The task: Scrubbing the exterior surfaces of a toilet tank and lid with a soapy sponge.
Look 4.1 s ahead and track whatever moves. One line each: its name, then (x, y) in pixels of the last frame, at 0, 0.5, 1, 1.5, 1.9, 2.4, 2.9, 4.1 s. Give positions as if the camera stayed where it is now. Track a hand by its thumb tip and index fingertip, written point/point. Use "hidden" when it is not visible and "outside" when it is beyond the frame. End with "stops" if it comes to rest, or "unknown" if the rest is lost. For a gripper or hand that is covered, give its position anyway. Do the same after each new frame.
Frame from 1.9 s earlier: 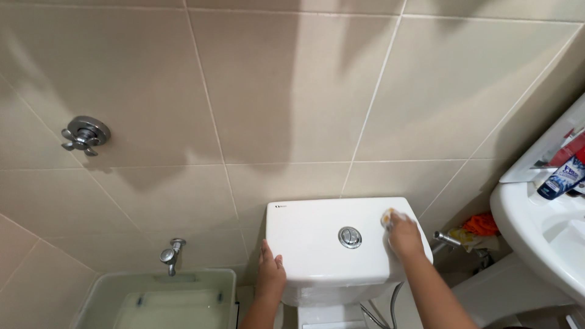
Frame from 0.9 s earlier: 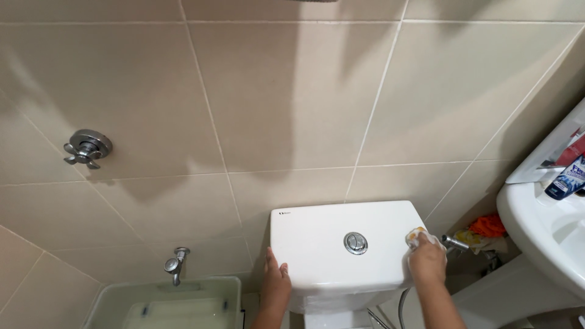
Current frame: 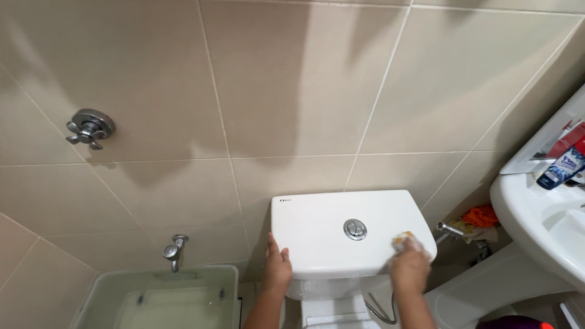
soapy yellow sponge: (405, 242) (384, 235) (412, 223) (393, 216) (373, 221) (370, 218) (376, 226) (408, 215)
right hand: (398, 253)/(399, 242) (383, 250)/(381, 236) (409, 234)/(409, 222) (398, 228)/(393, 215) (383, 227)/(376, 220) (379, 227)/(373, 215) (383, 234)/(376, 223) (407, 225)/(404, 214)

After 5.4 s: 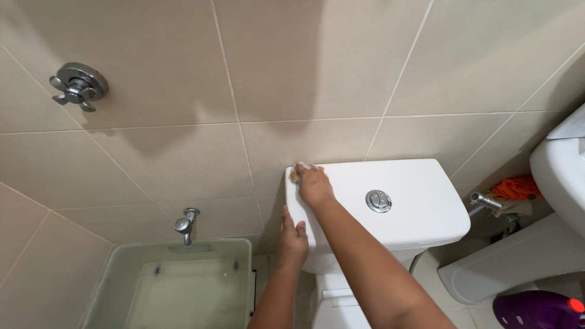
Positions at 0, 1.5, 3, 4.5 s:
soapy yellow sponge: (303, 172) (422, 222) (388, 214) (368, 297)
left hand: (300, 222)/(284, 206) (291, 217)/(278, 202) (290, 214)/(281, 199) (335, 282)/(330, 259)
right hand: (304, 182)/(295, 170) (425, 229)/(416, 224) (380, 231)/(378, 216) (372, 309)/(368, 297)

